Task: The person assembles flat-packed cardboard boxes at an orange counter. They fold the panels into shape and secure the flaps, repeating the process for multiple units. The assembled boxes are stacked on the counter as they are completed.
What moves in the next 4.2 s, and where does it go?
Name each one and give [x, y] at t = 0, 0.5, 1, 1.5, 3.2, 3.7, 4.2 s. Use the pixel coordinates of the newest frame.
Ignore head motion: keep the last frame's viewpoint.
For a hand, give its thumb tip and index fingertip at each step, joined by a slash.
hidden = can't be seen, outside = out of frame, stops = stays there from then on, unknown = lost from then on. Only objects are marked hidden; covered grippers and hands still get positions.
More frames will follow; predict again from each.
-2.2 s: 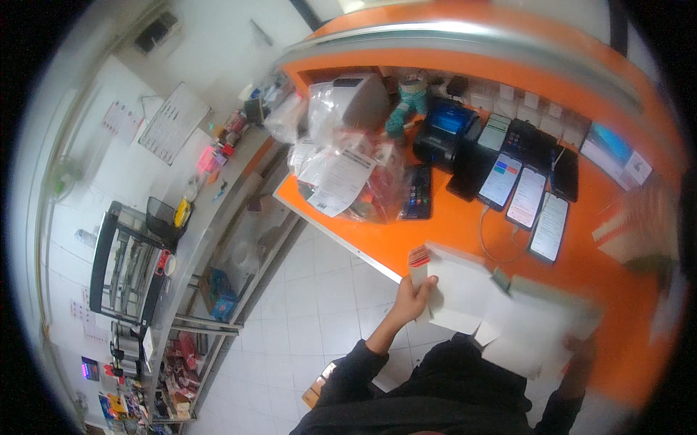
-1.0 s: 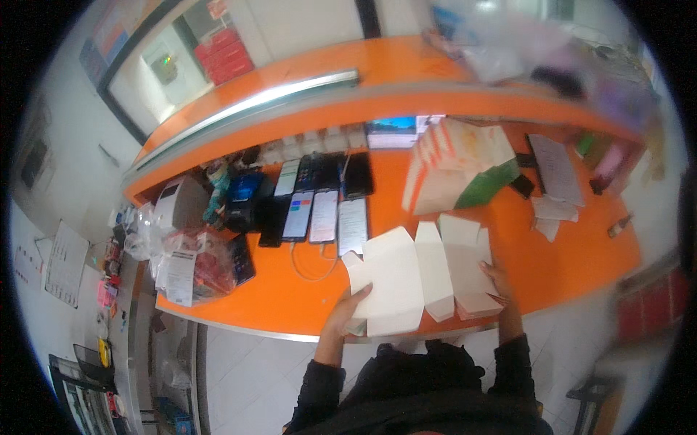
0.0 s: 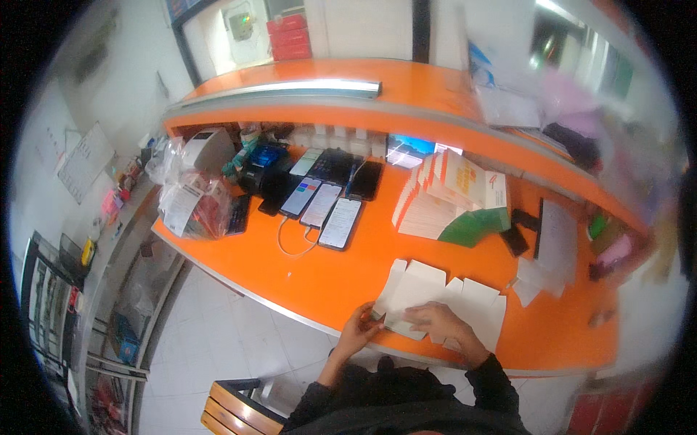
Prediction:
printed cardboard food box: [441, 307] [468, 274] [240, 299] [164, 393] [148, 418] outside outside
left hand: [381, 326]/[375, 306] [405, 313]/[388, 279] [255, 308]/[240, 297] [169, 392]/[159, 397] [152, 419]/[150, 427] outside outside
right hand: [411, 330]/[405, 315] [478, 287]/[475, 287] [244, 346]/[229, 277] [156, 386]/[147, 383] [158, 421]/[155, 423] outside outside

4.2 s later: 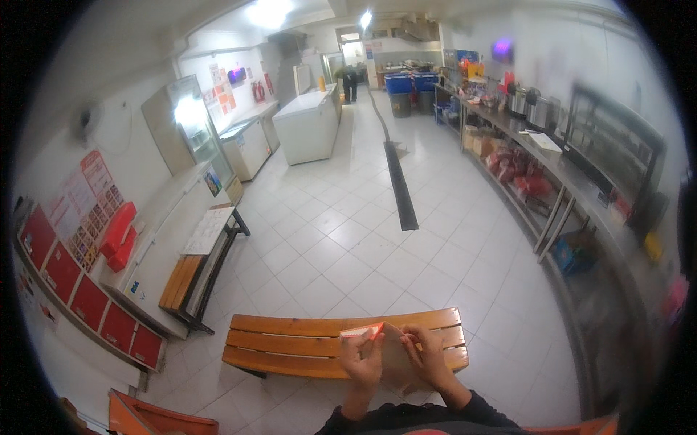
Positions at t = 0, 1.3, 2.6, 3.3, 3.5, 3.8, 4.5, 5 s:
printed cardboard food box: [390, 350] [375, 331] outside hidden outside outside outside outside
left hand: [381, 337]/[367, 328] [385, 340]/[378, 333] outside outside outside outside outside outside
right hand: [402, 341]/[403, 330] [401, 343]/[400, 332] outside unknown

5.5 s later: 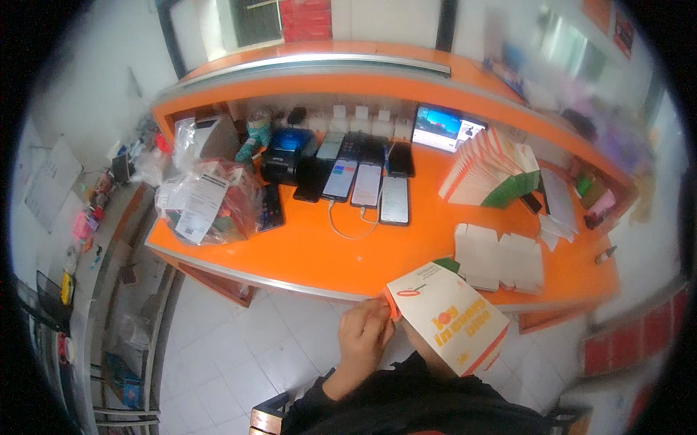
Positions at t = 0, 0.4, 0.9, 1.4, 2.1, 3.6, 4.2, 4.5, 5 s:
printed cardboard food box: [446, 315] [416, 281] [345, 321] [347, 291] [322, 330] [351, 295] [429, 268] [426, 259] [425, 304]
left hand: [386, 319]/[384, 310] [377, 326]/[362, 305] [366, 311]/[359, 294] [388, 307]/[383, 298] [372, 323]/[365, 310] [385, 325]/[374, 302] [428, 331]/[431, 318] [413, 304]/[411, 292] [403, 306]/[401, 297]
right hand: [406, 315]/[412, 300] [369, 326]/[371, 310] [398, 329]/[434, 276] [384, 335]/[395, 288] [385, 317]/[389, 308] [385, 334]/[392, 311] [455, 284]/[461, 275] [440, 305]/[441, 277] [413, 305]/[423, 286]

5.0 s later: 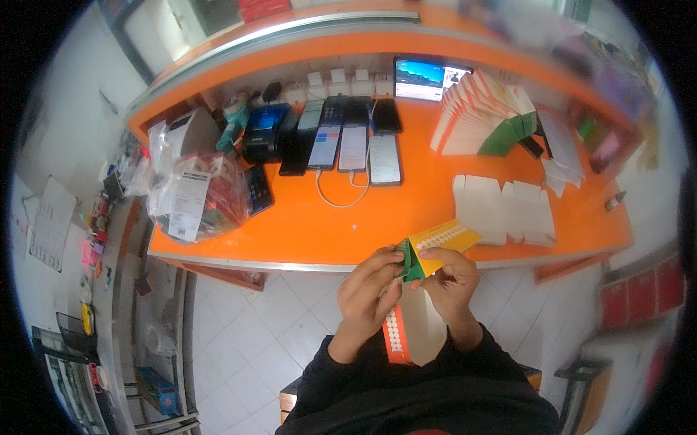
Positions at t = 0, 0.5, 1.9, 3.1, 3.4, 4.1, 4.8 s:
printed cardboard food box: [425, 272] [413, 266] [388, 265] [387, 254] [439, 273] [508, 197] [484, 100]
left hand: [399, 277]/[395, 268] [393, 288]/[390, 282] [379, 275]/[348, 248] [399, 268]/[388, 260] [409, 263]/[407, 251] [478, 169]/[466, 148] [462, 105]/[450, 86]
right hand: [412, 273]/[421, 251] [401, 283]/[408, 264] [408, 263]/[414, 222] [405, 288]/[399, 262] [439, 302]/[453, 266] [521, 217]/[566, 204] [500, 104]/[515, 92]

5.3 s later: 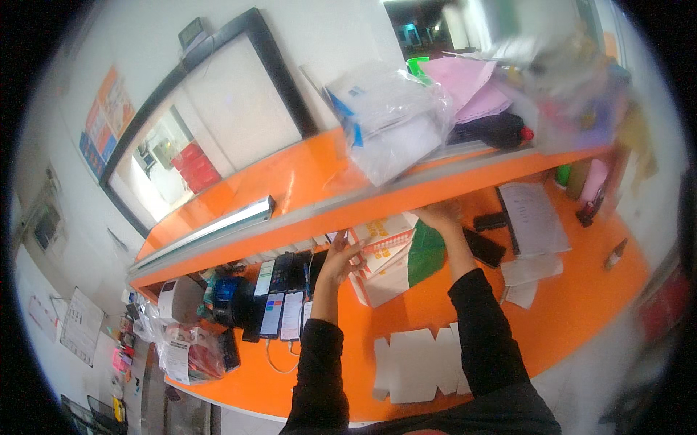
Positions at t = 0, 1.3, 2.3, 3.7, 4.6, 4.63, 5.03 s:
printed cardboard food box: [387, 231] [410, 292] [398, 315] [402, 310] stops
printed cardboard food box: hidden hidden [450, 377] outside outside stops
stack of nested assembled boxes: [394, 263] [412, 308] [401, 327] [395, 333] stops
left hand: [365, 243]/[352, 230] [407, 293]/[394, 271] [389, 338]/[379, 313] outside/[440, 420] outside outside outside
right hand: [407, 205]/[422, 182] [416, 307]/[436, 268] [442, 423]/[431, 406] outside/[505, 428] outside outside outside

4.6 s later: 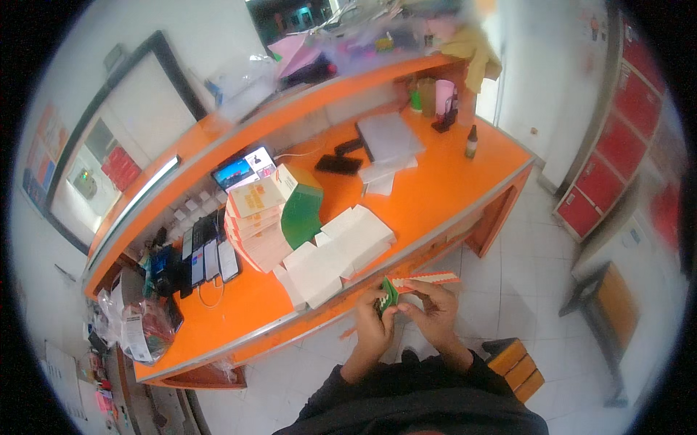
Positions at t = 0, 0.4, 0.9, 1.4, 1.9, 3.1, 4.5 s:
printed cardboard food box: [405, 296] [402, 296] [395, 297] [356, 322] [327, 327] [314, 328] [352, 263]
left hand: [399, 305]/[382, 288] [391, 303]/[387, 298] [399, 317]/[390, 306] [337, 314]/[310, 304] [313, 317]/[297, 305] [329, 333]/[311, 321] [334, 327]/[329, 321]
right hand: [404, 298]/[408, 281] [401, 301]/[408, 285] [398, 297]/[404, 291] [372, 318]/[391, 268] [334, 325]/[319, 302] [333, 334]/[324, 309] [351, 302]/[352, 284]

